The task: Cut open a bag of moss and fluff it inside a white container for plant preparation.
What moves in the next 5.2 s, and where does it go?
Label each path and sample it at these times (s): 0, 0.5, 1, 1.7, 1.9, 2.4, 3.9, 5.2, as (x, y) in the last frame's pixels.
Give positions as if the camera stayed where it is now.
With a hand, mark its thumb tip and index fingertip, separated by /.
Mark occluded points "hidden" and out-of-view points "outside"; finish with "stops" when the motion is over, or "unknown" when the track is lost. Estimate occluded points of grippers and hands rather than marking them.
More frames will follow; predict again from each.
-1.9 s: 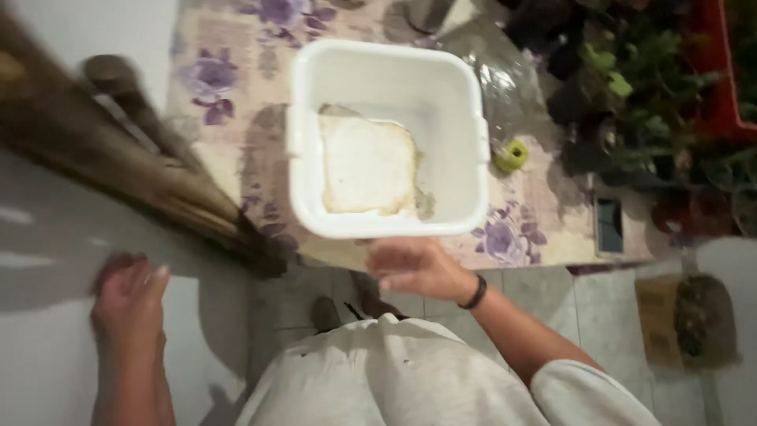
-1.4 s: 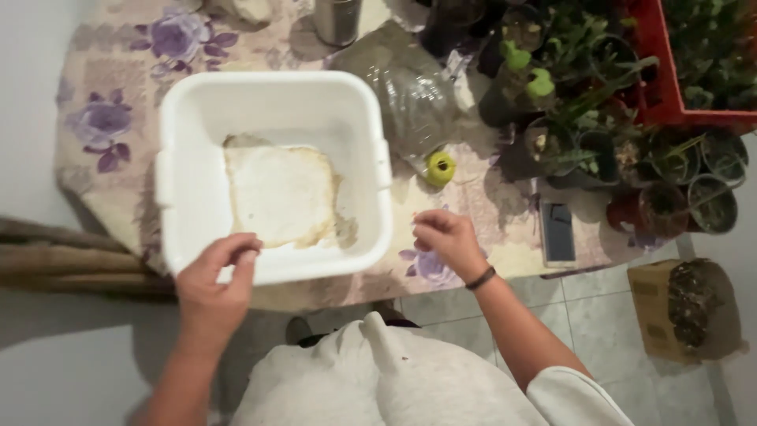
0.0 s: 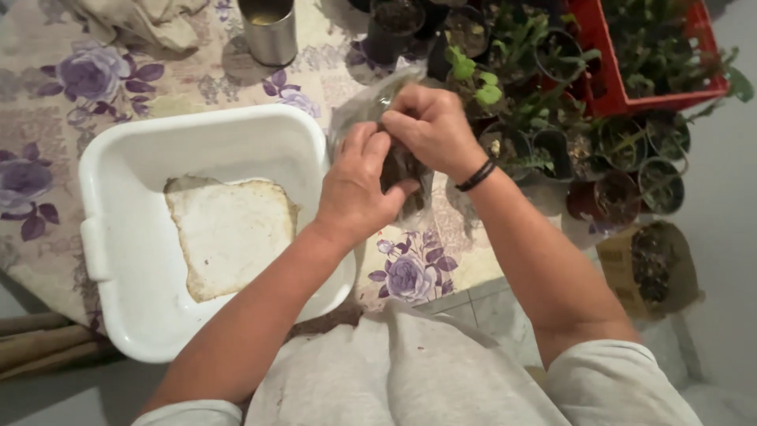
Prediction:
clear plastic bag: (381, 136) (383, 163) (377, 165) (381, 174) (379, 171) (389, 158) (391, 146) (388, 146)
green-brown moss: (388, 148) (384, 163) (377, 160) (376, 166) (377, 164) (389, 154) (393, 133) (390, 145)
black-handled scissors: hidden (407, 96) (407, 96) (402, 89) (410, 97) (405, 123) (470, 239) (444, 214)
left hand: (410, 188)/(391, 143) (380, 182)/(374, 159) (364, 181)/(385, 175) (368, 174)/(384, 164) (362, 172)/(376, 169) (395, 159)/(398, 174) (407, 167)/(412, 168) (414, 180)/(411, 187)
right hand: (384, 112)/(388, 117) (405, 142)/(404, 129) (409, 184)/(405, 159) (392, 112)/(395, 109) (392, 114)/(409, 107) (412, 140)/(418, 137) (489, 264)/(463, 244) (446, 239)/(439, 211)

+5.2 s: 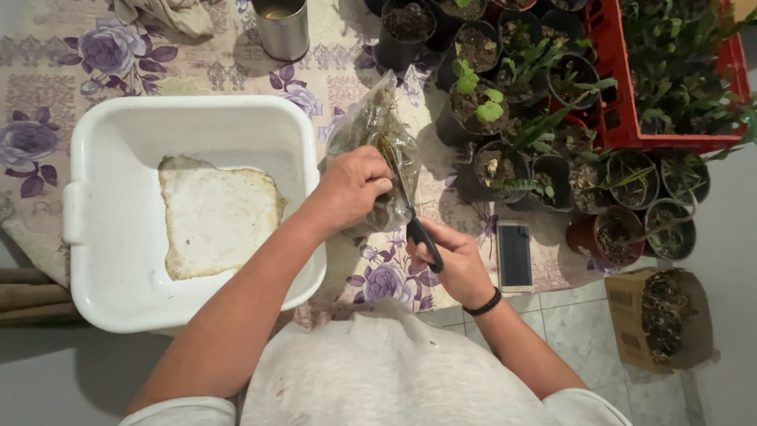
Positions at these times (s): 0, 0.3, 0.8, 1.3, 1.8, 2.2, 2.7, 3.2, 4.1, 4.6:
clear plastic bag: (376, 148) (376, 153) (379, 153) (372, 168) (376, 175) (380, 171) (376, 171) (376, 165) (379, 168) (370, 165)
green-brown moss: (378, 148) (378, 153) (388, 163) (372, 168) (375, 171) (377, 167) (377, 165) (376, 157) (381, 156) (370, 154)
black-handled scissors: (413, 222) (412, 217) (470, 145) (421, 165) (399, 210) (396, 193) (388, 174) (411, 188) (440, 226) (435, 241)
left hand: (391, 185)/(387, 191) (388, 187)/(384, 193) (391, 173)/(390, 174) (357, 157)/(357, 140) (362, 145)/(356, 148) (367, 146)/(364, 147) (367, 147)/(362, 150) (356, 139)/(352, 143) (348, 130)/(347, 117) (252, 118)/(220, 92)
right hand: (414, 249)/(412, 220) (412, 244)/(410, 213) (461, 179)/(464, 145) (433, 197)/(426, 171) (413, 233)/(399, 225) (404, 216)/(392, 207) (396, 199)/(388, 184) (414, 206)/(407, 184) (453, 242)/(452, 241) (355, 236)/(414, 159)

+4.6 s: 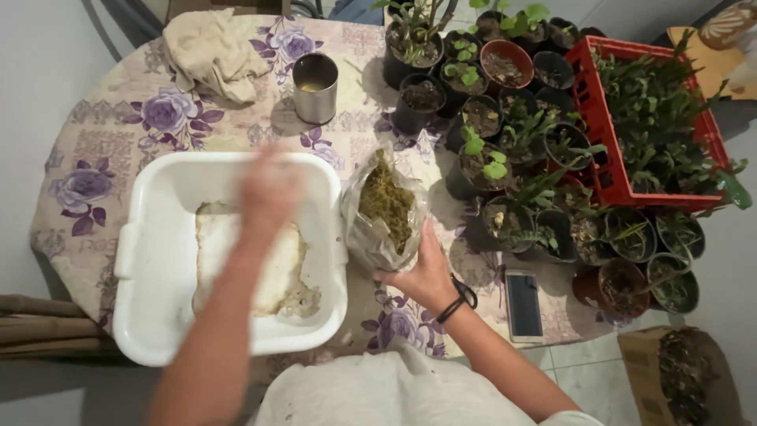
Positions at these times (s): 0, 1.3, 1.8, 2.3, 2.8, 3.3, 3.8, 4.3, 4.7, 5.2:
clear plastic bag: (386, 215) (347, 139) (141, 184) (131, 199) (166, 180) (103, 176) (114, 176) (135, 179) (155, 186) (139, 178)
green-brown moss: (386, 206) (342, 147) (143, 188) (126, 200) (164, 183) (131, 178) (133, 176) (145, 179) (179, 183) (155, 177)
white plastic basin: (232, 257) (285, 202) stops
left hand: (288, 173)/(263, 152) (176, 218)/(160, 175) (91, 245)/(87, 215) (61, 242)/(29, 192) (98, 210)/(43, 153) (20, 201)/outside (59, 194)/(12, 141) (102, 203)/(59, 147) (120, 206)/(79, 158) (85, 198)/(28, 149)
right hand: (371, 279)/(425, 211) (396, 203)/(385, 192) (277, 215)/(276, 177) (266, 187)/(273, 126) (274, 196)/(288, 163) (309, 186)/(318, 172) (258, 202)/(261, 188) (225, 201)/(233, 169) (258, 202)/(265, 185) (287, 192)/(304, 167)

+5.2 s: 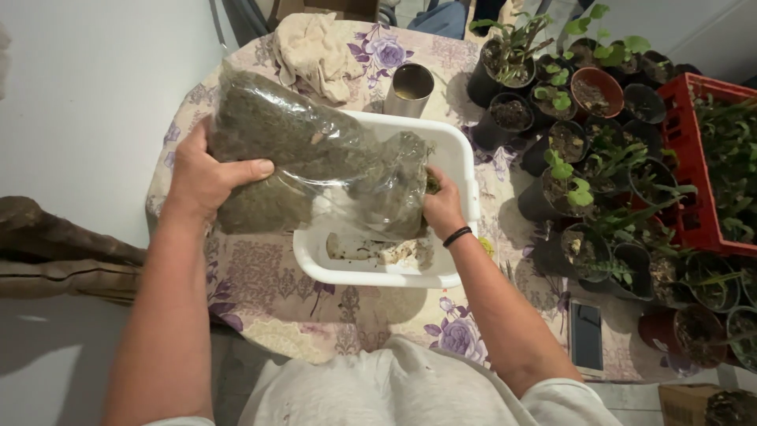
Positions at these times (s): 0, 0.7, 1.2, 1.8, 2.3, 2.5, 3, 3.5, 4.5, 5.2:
clear plastic bag: (317, 160) (299, 153) (317, 144) (341, 163) (343, 156) (329, 142) (331, 140) (320, 141) (307, 146) (375, 149)
green-brown moss: (310, 160) (297, 155) (304, 143) (333, 170) (341, 170) (361, 173) (396, 193) (407, 200) (391, 185) (390, 207)
left hand: (279, 171)/(241, 124) (275, 172)/(240, 117) (292, 164)/(259, 106) (312, 137)/(311, 133) (276, 114)/(288, 111) (230, 88)/(252, 103) (224, 66)/(250, 89) (227, 59)/(249, 72) (314, 93)/(323, 102) (390, 102)/(383, 61)
right hand: (402, 188)/(418, 167) (435, 209)/(433, 188) (402, 183)/(402, 172) (400, 188)/(403, 173) (426, 205)/(428, 195) (431, 208)/(432, 198) (439, 195)/(440, 186) (444, 183)/(444, 175) (412, 170)/(425, 140) (383, 217)/(415, 122)

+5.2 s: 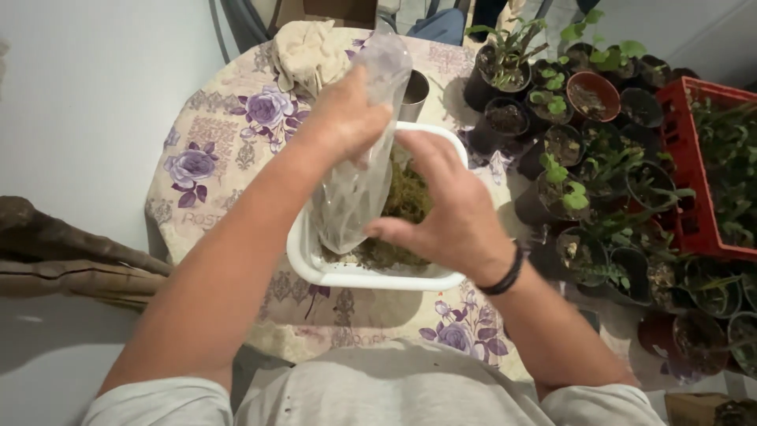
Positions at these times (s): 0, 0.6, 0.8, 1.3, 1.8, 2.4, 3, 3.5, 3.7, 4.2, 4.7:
clear plastic bag: (361, 160) (395, 149) (393, 145) (398, 139) (465, 135) (362, 141) (265, 185) (242, 189) (259, 160) (264, 88) (419, 19)
left hand: (373, 114)/(368, 74) (357, 139)/(331, 60) (348, 180)/(335, 131) (336, 158)/(333, 156) (349, 178)/(327, 130) (319, 179)/(387, 128) (269, 144)/(288, 125) (208, 170)/(238, 157) (201, 180)/(236, 170) (202, 95)/(211, 53) (239, 147)/(254, 134)
right hand: (364, 229)/(394, 135) (479, 135)/(476, 137) (488, 139)/(491, 136) (526, 151)/(550, 57) (518, 123)/(516, 111) (350, 218)/(342, 191) (425, 162)/(423, 145) (344, 152)/(335, 122) (339, 142)/(336, 123) (332, 117)/(321, 102) (443, 40)/(446, 33)

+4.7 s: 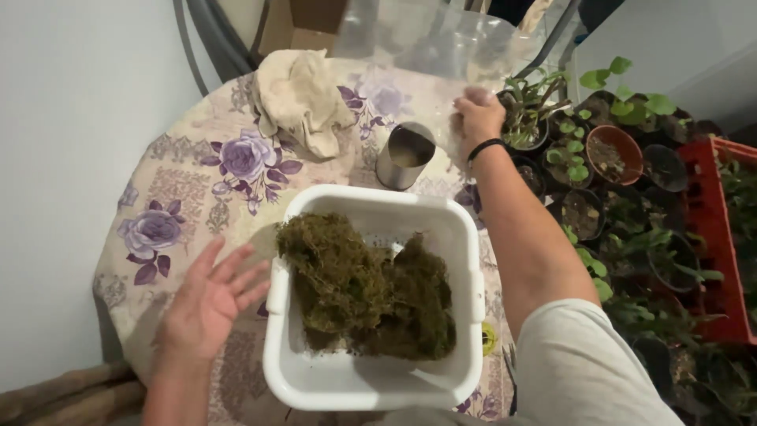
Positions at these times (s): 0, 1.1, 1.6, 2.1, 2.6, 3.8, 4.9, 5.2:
clear plastic bag: (432, 77) (459, 144) stops
green-brown moss: (364, 290) (364, 290) (364, 290) (364, 290) (371, 301) (379, 317) (371, 318) (375, 304)
left hand: (202, 272)/(226, 233) (254, 305)/(257, 291) (257, 318)/(249, 291) (347, 328)/(325, 281) (354, 306)/(336, 251) (370, 319)/(325, 258) (327, 321)/(313, 271) (326, 314)/(318, 267)
right hand: (458, 100)/(461, 91) (433, 185)/(458, 194) (479, 229)/(477, 217) (450, 348)/(454, 325) (391, 354)/(419, 300) (396, 299)/(406, 269) (418, 294)/(447, 247) (434, 269)/(435, 244)

